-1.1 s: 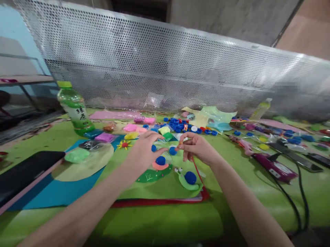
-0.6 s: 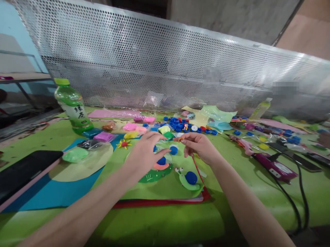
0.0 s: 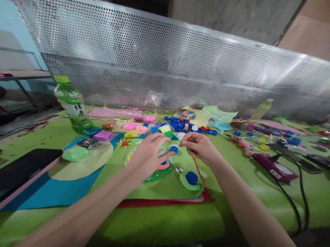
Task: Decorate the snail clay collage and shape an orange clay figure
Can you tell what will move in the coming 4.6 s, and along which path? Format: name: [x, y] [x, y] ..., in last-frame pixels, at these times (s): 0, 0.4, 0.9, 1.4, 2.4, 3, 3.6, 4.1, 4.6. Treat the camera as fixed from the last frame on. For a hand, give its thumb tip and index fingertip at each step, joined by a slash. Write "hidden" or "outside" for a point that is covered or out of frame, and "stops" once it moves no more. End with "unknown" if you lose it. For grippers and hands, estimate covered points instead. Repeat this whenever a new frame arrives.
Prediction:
orange clay lump: hidden hidden hidden hidden [198, 149] [206, 145] hidden hidden [202, 148]
left hand: [173, 151]/[171, 141] [172, 150]/[170, 140] [172, 150]/[169, 140] [175, 153]/[180, 148] [169, 148]/[175, 144] [199, 155]/[196, 150] [184, 145]/[185, 143] [182, 142]/[185, 138] [181, 143]/[183, 132]
right hand: [181, 142]/[183, 142] [179, 141]/[178, 128] [182, 141]/[177, 142] [178, 148]/[173, 161] [199, 156]/[203, 156] [202, 139]/[200, 139] [189, 137]/[186, 141] [190, 115]/[178, 123] [199, 113]/[183, 111]

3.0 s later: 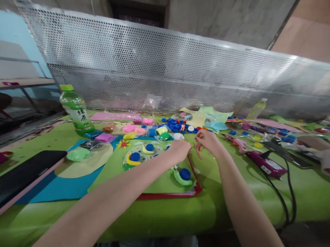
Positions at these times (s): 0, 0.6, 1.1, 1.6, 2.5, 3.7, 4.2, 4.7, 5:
orange clay lump: [200, 145] hidden hidden [193, 146] stops
left hand: [193, 154]/[190, 149] [178, 145]/[179, 143] [174, 142]/[178, 137] [173, 142]/[176, 133] [155, 147]/[177, 134] [130, 127]/[147, 116] [141, 131]/[157, 121] [151, 134]/[161, 129] [135, 130]/[146, 119]
right hand: [197, 139]/[195, 139] [182, 137]/[180, 141] [182, 117]/[172, 124] [190, 115]/[177, 114] [199, 119]/[195, 92] [165, 146]/[172, 109] [183, 140]/[183, 107] [181, 128]/[179, 108] [167, 137]/[168, 114]

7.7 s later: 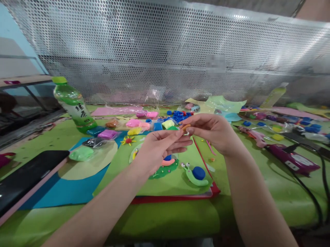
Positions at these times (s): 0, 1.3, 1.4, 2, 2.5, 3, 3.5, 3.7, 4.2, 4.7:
small orange clay strip: [186, 128] [226, 108] [226, 108] [183, 123] [165, 143] [167, 141] [166, 142] [166, 144] hidden hidden
orange clay lump: hidden [214, 136] [215, 130] [163, 121] [154, 131] [154, 136] [154, 139] [155, 139] [155, 141] [159, 144]
left hand: [184, 130]/[186, 134] [218, 132]/[216, 130] [219, 127]/[216, 127] [165, 128]/[162, 119] [158, 141]/[144, 115] [160, 146]/[148, 118] [163, 149]/[152, 122] [164, 150]/[156, 124] [161, 144]/[161, 133] [165, 154]/[164, 135]
right hand: [186, 130]/[183, 125] [228, 105]/[226, 105] [230, 103]/[227, 104] [189, 126]/[183, 124] [166, 145]/[164, 146] [170, 141]/[166, 140] [168, 142]/[165, 142] [168, 144]/[165, 143] [165, 154]/[166, 150] [164, 155]/[167, 152]

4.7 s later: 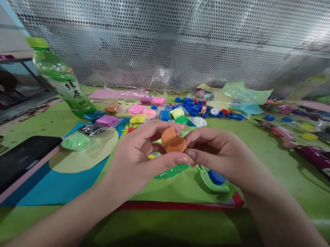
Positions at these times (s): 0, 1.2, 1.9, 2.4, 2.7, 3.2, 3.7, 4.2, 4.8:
small orange clay strip: hidden hidden [202, 144] [204, 146] [202, 147] [200, 149] [197, 149] hidden hidden
left hand: [183, 157]/[184, 129] [178, 145]/[170, 118] [185, 149]/[166, 118] [182, 153]/[169, 120] [184, 155]/[169, 120] [185, 157]/[172, 117] [184, 158]/[167, 117] [185, 156]/[174, 114] [182, 154]/[172, 116]
right hand: [181, 157]/[187, 155] [191, 143]/[192, 149] [182, 143]/[187, 156] [183, 147]/[186, 156] [181, 150]/[184, 155] [178, 152]/[183, 162] [178, 151]/[184, 158] [186, 149]/[192, 155] [186, 145]/[192, 155]

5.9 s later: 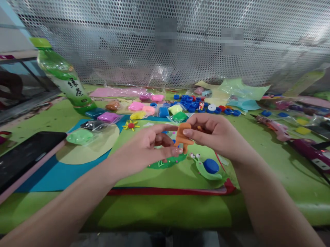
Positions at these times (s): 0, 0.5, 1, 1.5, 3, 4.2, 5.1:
orange clay lump: [184, 134] [185, 127] [184, 126] [184, 127] [181, 138] [185, 131] [182, 133]
left hand: [181, 148]/[179, 128] [175, 141]/[172, 149] [174, 139]/[177, 139] [173, 137]/[176, 133] [184, 153]/[185, 153] [178, 143]/[180, 143] [179, 143]/[178, 141]
right hand: [181, 132]/[187, 136] [184, 122]/[187, 128] [185, 121]/[188, 129] [183, 122]/[187, 130] [179, 137]/[180, 143] [185, 130]/[187, 135] [184, 130]/[183, 134]

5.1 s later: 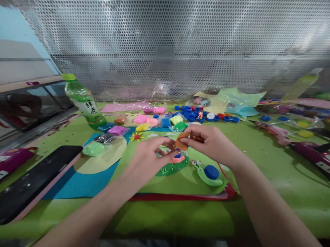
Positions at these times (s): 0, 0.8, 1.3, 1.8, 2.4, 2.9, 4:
orange clay lump: [182, 142] [181, 144] [181, 146] [181, 146] [182, 145] [199, 132] [212, 116]
left hand: [179, 151]/[179, 149] [184, 155]/[181, 149] [181, 156]/[179, 152] [183, 157]/[178, 154] [177, 151]/[178, 153] [178, 152]/[176, 151] [176, 149]/[174, 150]
right hand: [183, 140]/[183, 143] [182, 141]/[181, 142] [181, 143]/[180, 145] [181, 143]/[180, 144] [185, 142]/[182, 144] [201, 128]/[199, 131] [212, 114]/[214, 117]

